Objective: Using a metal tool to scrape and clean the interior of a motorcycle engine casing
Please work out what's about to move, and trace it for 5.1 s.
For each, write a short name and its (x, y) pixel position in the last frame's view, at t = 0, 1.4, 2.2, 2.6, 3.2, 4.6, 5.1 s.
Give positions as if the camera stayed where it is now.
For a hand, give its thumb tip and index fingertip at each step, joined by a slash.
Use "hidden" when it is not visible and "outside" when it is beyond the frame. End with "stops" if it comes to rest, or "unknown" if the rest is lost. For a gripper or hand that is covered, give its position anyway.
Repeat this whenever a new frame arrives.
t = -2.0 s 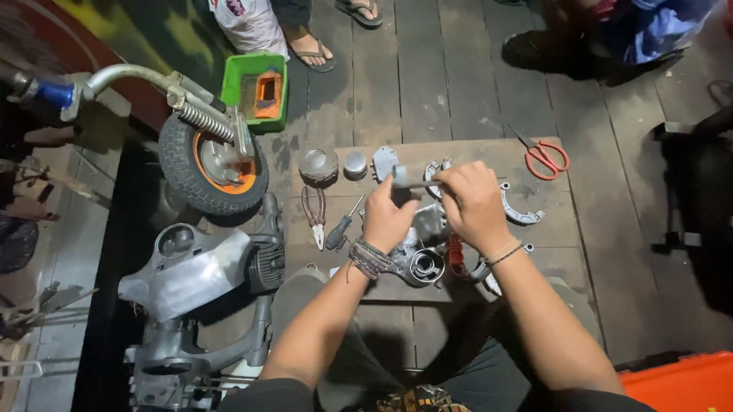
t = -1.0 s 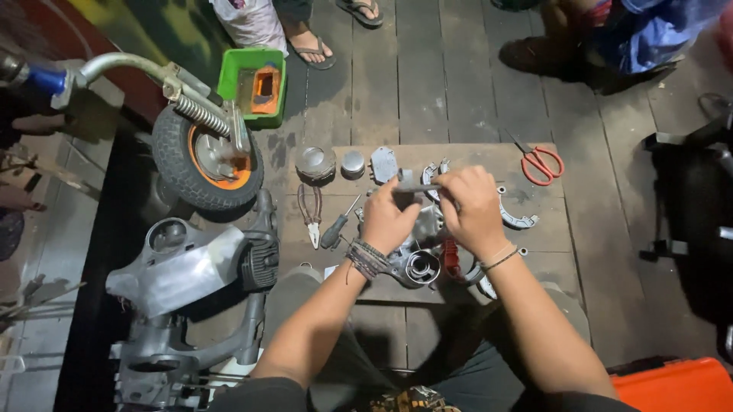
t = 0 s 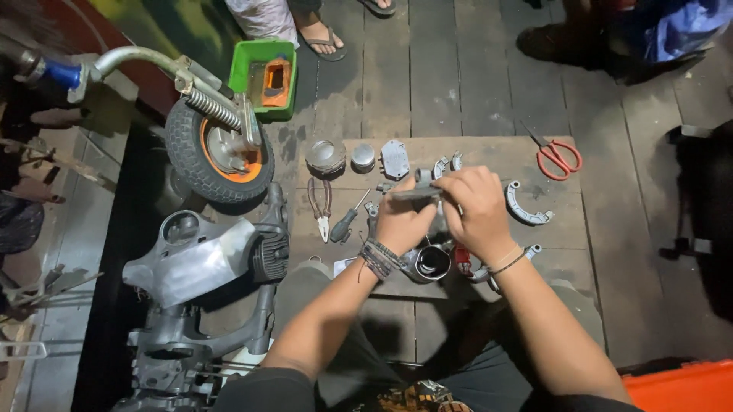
flat metal scraping tool: (420, 192) (432, 183) (424, 190) (421, 193) (435, 181) (428, 185) (420, 193)
right hand: (442, 190)/(432, 182) (451, 182)/(443, 176) (444, 186)/(435, 180) (442, 190)/(433, 183) (454, 181)/(447, 173) (446, 183)/(438, 176) (439, 189)/(432, 182)

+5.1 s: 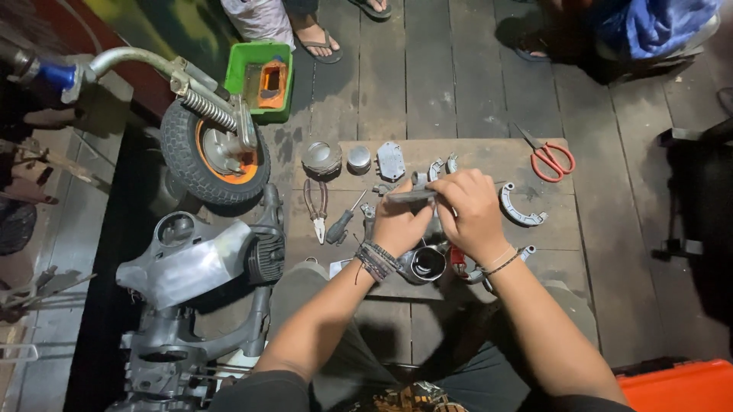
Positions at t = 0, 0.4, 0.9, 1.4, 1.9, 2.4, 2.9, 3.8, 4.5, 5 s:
flat metal scraping tool: (417, 196) (424, 190) (417, 196) (418, 197) (424, 191) (421, 191) (421, 190) (415, 197) (430, 184) (430, 185)
left hand: (434, 206)/(426, 193) (429, 203)/(424, 185) (430, 205)/(425, 194) (430, 207)/(425, 197) (427, 203)/(424, 190) (427, 204)/(426, 183) (425, 202)/(423, 189) (427, 204)/(424, 191) (417, 199)/(415, 183) (415, 199)/(413, 182)

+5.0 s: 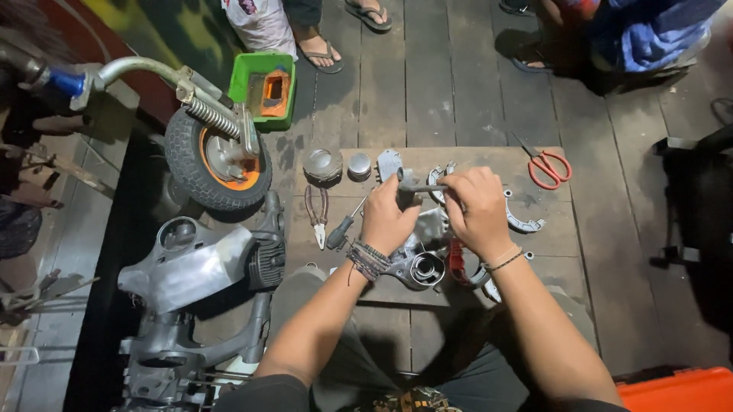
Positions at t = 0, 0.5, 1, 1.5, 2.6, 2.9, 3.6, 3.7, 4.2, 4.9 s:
flat metal scraping tool: (428, 189) (416, 197) (429, 188) (414, 200) (428, 189) (420, 193) (415, 198) (412, 200) (419, 195) (417, 201)
left hand: (414, 203)/(412, 186) (428, 210)/(420, 205) (419, 206)/(415, 189) (426, 210)/(424, 191) (418, 207)/(419, 190) (424, 206)/(417, 194) (424, 208)/(422, 200) (427, 209)/(422, 197) (423, 208)/(423, 192) (427, 210)/(427, 192)
right hand: (444, 190)/(437, 181) (435, 196)/(429, 189) (446, 188)/(441, 181) (433, 197)/(426, 191) (446, 188)/(439, 182) (438, 192)/(431, 184) (434, 197)/(428, 189) stops

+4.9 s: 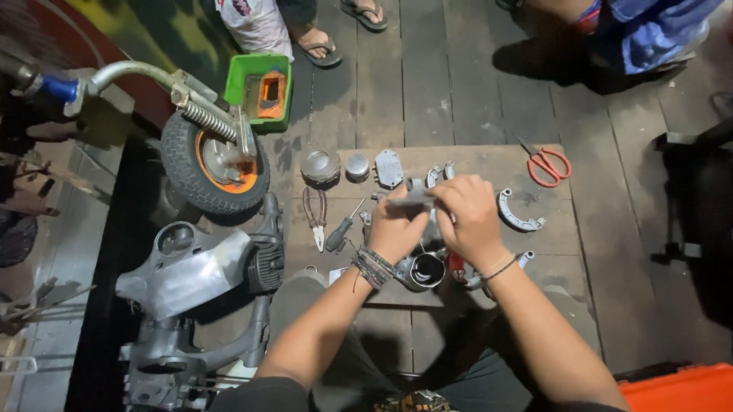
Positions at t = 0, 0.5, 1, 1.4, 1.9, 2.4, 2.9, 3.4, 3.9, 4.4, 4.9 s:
flat metal scraping tool: (416, 201) (412, 202) (416, 202) (416, 200) (415, 199) (423, 192) (431, 186) (431, 186) (423, 193) (415, 202) (415, 201)
right hand: (435, 198)/(427, 191) (431, 200)/(424, 193) (436, 199)/(429, 192) (435, 196)/(427, 191) (433, 197)/(425, 190) (442, 194)/(433, 185) (450, 186)/(442, 181) (449, 186)/(441, 179) (441, 192)/(433, 187) (433, 197)/(427, 193) (433, 197)/(427, 191)

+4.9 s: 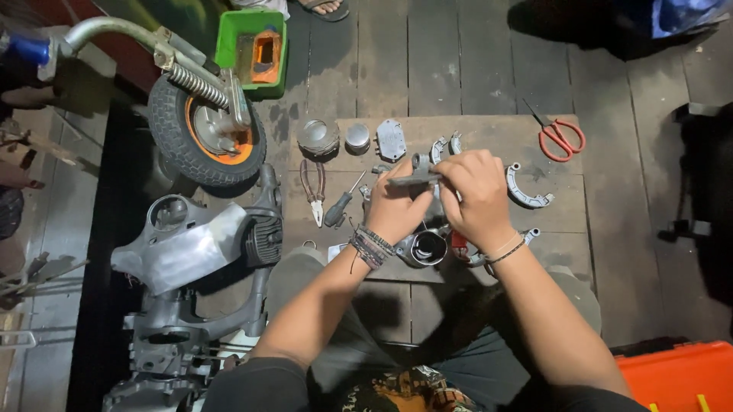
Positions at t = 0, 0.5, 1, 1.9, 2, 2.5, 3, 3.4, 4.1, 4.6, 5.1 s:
flat metal scraping tool: (418, 179) (425, 173) (431, 170) (430, 169) (422, 175) (418, 182) (417, 182) (422, 176) (418, 178) (434, 166) (429, 169)
left hand: (428, 188)/(429, 168) (424, 186)/(425, 166) (421, 187)/(421, 166) (419, 182)/(418, 167) (425, 183)/(428, 165) (425, 192)/(429, 171) (427, 191)/(429, 173) (425, 190)/(427, 170) (428, 190)/(422, 183) (419, 185)/(417, 170) (419, 188)/(418, 169)
right hand: (438, 174)/(432, 168) (447, 170)/(436, 164) (450, 169)/(443, 161) (451, 170)/(444, 160) (443, 174)/(435, 166) (437, 179)/(431, 170) (437, 180)/(429, 172) (442, 175)/(435, 168) (438, 177)/(431, 169) (454, 167)/(448, 159) (448, 169)/(442, 161)

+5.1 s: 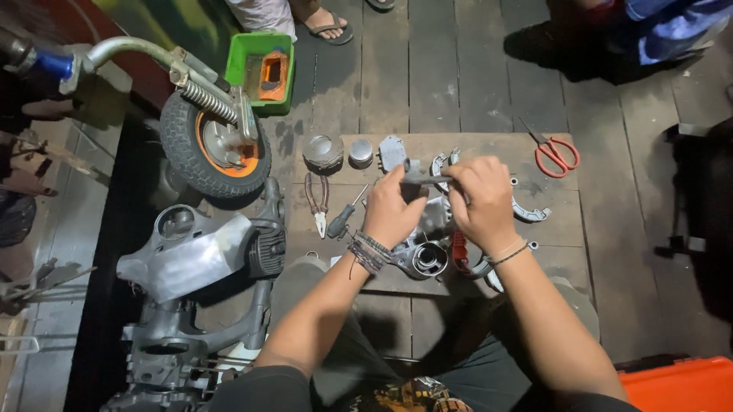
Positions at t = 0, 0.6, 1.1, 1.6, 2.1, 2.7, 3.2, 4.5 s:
flat metal scraping tool: (431, 180) (420, 188) (425, 183) (432, 177) (431, 179) (425, 184) (419, 192) (425, 187)
right hand: (449, 180)/(443, 172) (439, 185)/(433, 178) (444, 183)/(438, 174) (451, 180)/(445, 171) (452, 178)/(444, 170) (446, 183)/(436, 176) (437, 189)/(431, 182) (444, 185)/(436, 178)

